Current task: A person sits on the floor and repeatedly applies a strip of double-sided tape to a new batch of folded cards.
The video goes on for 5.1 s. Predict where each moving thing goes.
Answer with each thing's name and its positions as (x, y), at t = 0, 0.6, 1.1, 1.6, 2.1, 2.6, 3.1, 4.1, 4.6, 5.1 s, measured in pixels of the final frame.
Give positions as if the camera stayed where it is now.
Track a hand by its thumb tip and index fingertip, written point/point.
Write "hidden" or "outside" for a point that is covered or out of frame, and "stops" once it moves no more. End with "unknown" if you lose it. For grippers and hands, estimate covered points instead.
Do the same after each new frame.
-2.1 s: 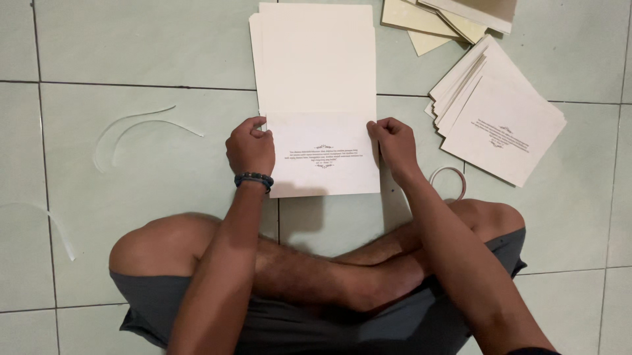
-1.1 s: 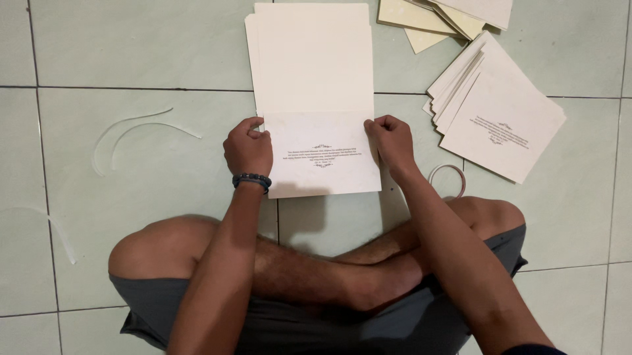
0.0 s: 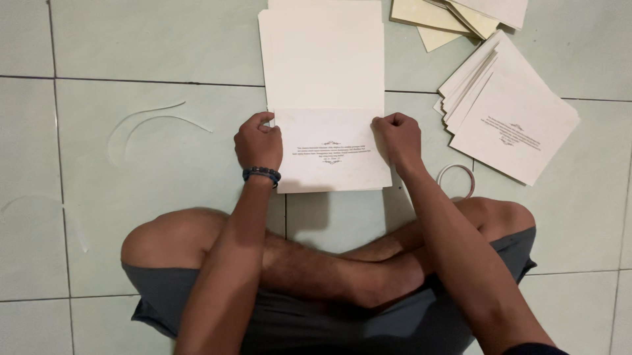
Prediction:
cream card cover with gold emblem: (328, 89) (328, 89) (328, 89) (328, 89) (328, 89) (328, 89) (328, 93) (317, 135) (327, 147) (329, 151)
white printed insert sheet: (332, 151) (329, 151) (331, 150) (330, 149) (331, 150) (330, 148) (330, 149) (350, 171) hidden hidden
left hand: (271, 133)/(272, 119) (273, 132)/(264, 120) (309, 138)/(311, 112) (315, 145)/(317, 114) (293, 137)/(287, 111) (315, 142)/(316, 117) (339, 163)/(330, 128) (345, 159)/(329, 132) (357, 214)/(360, 221) (325, 145)/(312, 113)
right hand: (378, 126)/(378, 131) (377, 123)/(396, 116) (360, 140)/(355, 115) (344, 149)/(336, 115) (379, 139)/(372, 114) (380, 80)/(384, 54) (347, 62)/(350, 4) (332, 154)/(329, 124) (338, 158)/(316, 116) (322, 158)/(319, 120)

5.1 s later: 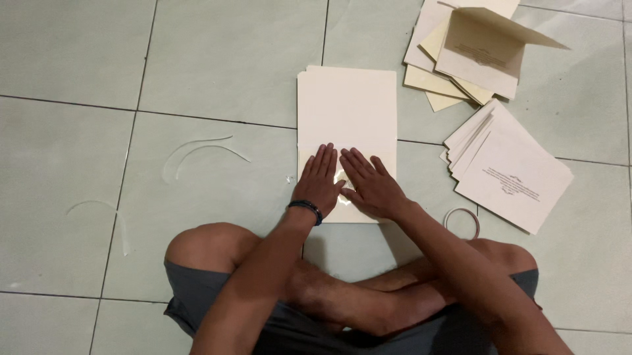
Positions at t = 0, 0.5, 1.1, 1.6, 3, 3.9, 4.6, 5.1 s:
cream card cover with gold emblem: (348, 185) (345, 185) (345, 184) (345, 184) (356, 168) (350, 168) stops
left hand: (344, 181)/(335, 153) (333, 183)/(318, 152) (324, 170)/(320, 145) (312, 166)/(311, 150) (332, 163)/(330, 162) (323, 209)/(329, 186) (310, 216)/(324, 189) (331, 201)/(334, 177)
right hand: (341, 191)/(340, 159) (362, 190)/(371, 158) (371, 194)/(370, 160) (371, 193)/(377, 152) (399, 164)/(396, 159) (346, 222)/(339, 192) (376, 243)/(372, 199) (368, 206)/(367, 193)

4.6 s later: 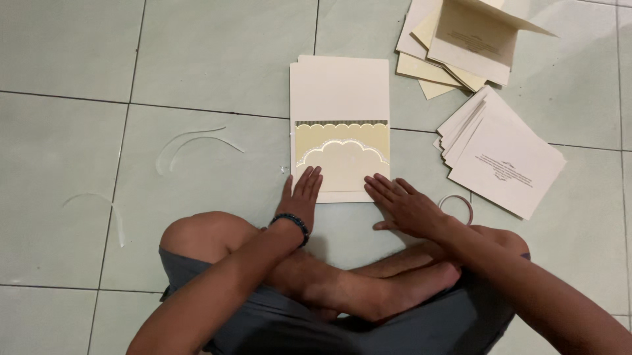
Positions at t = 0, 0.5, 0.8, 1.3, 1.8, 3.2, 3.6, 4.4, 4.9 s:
cream card cover with gold emblem: (343, 158) (343, 157) (346, 152) (357, 148) (350, 162) (474, 36) stops
cream card cover with gold emblem: (341, 104) (341, 104) (341, 104) (341, 104) (341, 104) (338, 108) (332, 108) (323, 108) (329, 142)
left hand: (306, 204)/(320, 178) (326, 189)/(330, 165) (330, 187)/(337, 174) (328, 167)/(342, 160) (292, 132)/(288, 122) (336, 197)/(333, 156) (335, 193)/(336, 157) (335, 191)/(334, 157) (327, 205)/(327, 193)
right hand: (371, 230)/(367, 187) (364, 194)/(362, 181) (352, 196)/(345, 175) (403, 162)/(390, 148) (386, 174)/(378, 143) (374, 100)/(373, 73) (355, 111)/(371, 62) (377, 71)/(358, 60) (335, 165)/(329, 123)

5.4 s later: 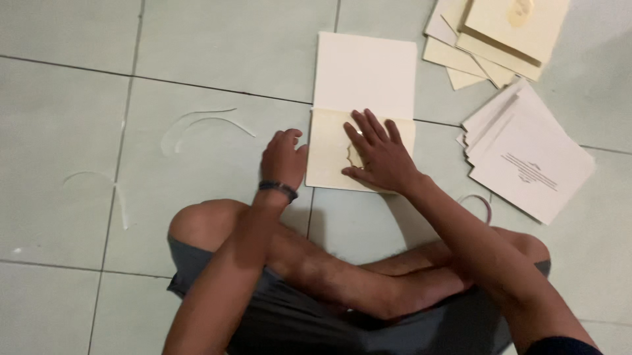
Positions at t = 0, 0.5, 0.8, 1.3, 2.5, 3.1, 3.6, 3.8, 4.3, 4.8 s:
left hand: (304, 147)/(300, 136) (311, 161)/(306, 150) (311, 162)/(305, 151) (310, 154)/(307, 132) (348, 151)/(346, 122) (345, 120)/(341, 114) (330, 115)/(326, 113) (331, 108)/(326, 109) (328, 119)/(328, 119) (330, 117)/(330, 117)
right hand: (341, 173)/(345, 125) (339, 174)/(343, 129) (339, 175)/(342, 129) (352, 142)/(352, 114) (410, 145)/(412, 131) (410, 115)/(416, 107) (411, 119)/(409, 120) (407, 119)/(409, 123) (340, 154)/(342, 126) (372, 184)/(373, 151)

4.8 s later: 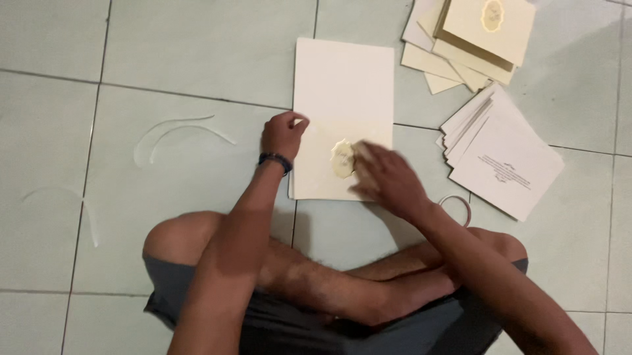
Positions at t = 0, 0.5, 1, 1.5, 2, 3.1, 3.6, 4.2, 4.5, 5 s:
cream card cover with gold emblem: (344, 159) (336, 158) (334, 148) (332, 116) (338, 123) (338, 124) (339, 125) (342, 121) (343, 109) (343, 109)
thin white tape backing strip: hidden hidden hidden (336, 120) (336, 120) (338, 126) (322, 109) (143, 100) stops
white printed insert sheet: (507, 168) (507, 168) (507, 168) (507, 168) (507, 168) (507, 168) (507, 168) (507, 168) (508, 163) (536, 173)
left hand: (308, 123)/(307, 122) (301, 110)/(304, 116) (296, 107)/(299, 112) (334, 146)/(333, 117) (333, 165)/(329, 130) (337, 172)/(342, 147) (341, 175)/(348, 154) (344, 176)/(347, 150) (343, 167)/(345, 153) (305, 131)/(311, 120)
right hand: (352, 189)/(352, 156) (343, 200)/(335, 171) (358, 173)/(342, 162) (386, 54)/(365, 9) (382, 139)/(385, 126) (390, 134)/(391, 131) (339, 86)/(342, 82) (295, 151)/(288, 139) (518, 151)/(552, 151) (570, 178)/(584, 186)

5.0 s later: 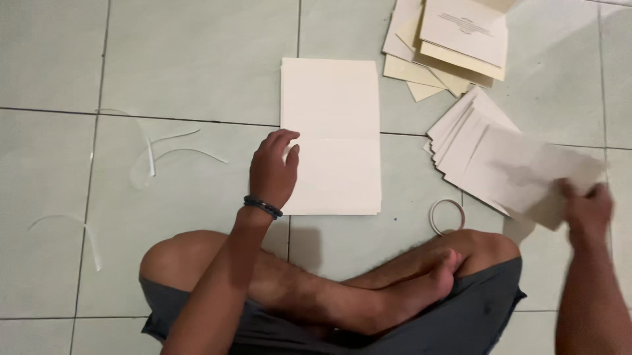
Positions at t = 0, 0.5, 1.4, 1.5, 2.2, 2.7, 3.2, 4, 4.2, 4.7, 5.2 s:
white printed insert sheet: (528, 177) (348, 171) (333, 178) stops
left hand: (293, 148)/(298, 137) (295, 138)/(295, 130) (284, 147)/(288, 149) (289, 152)/(289, 149) (288, 153)/(289, 152) (287, 151)/(287, 152) stops
right hand: (562, 181)/(578, 188) (383, 156)/(391, 158) (368, 170)/(371, 165) (367, 169)/(369, 167) (367, 156)/(369, 163) (366, 154)/(366, 161) (366, 154)/(368, 161) (367, 151)/(367, 156) (366, 150)/(367, 154) (370, 151)/(369, 155) (374, 152)/(373, 155)

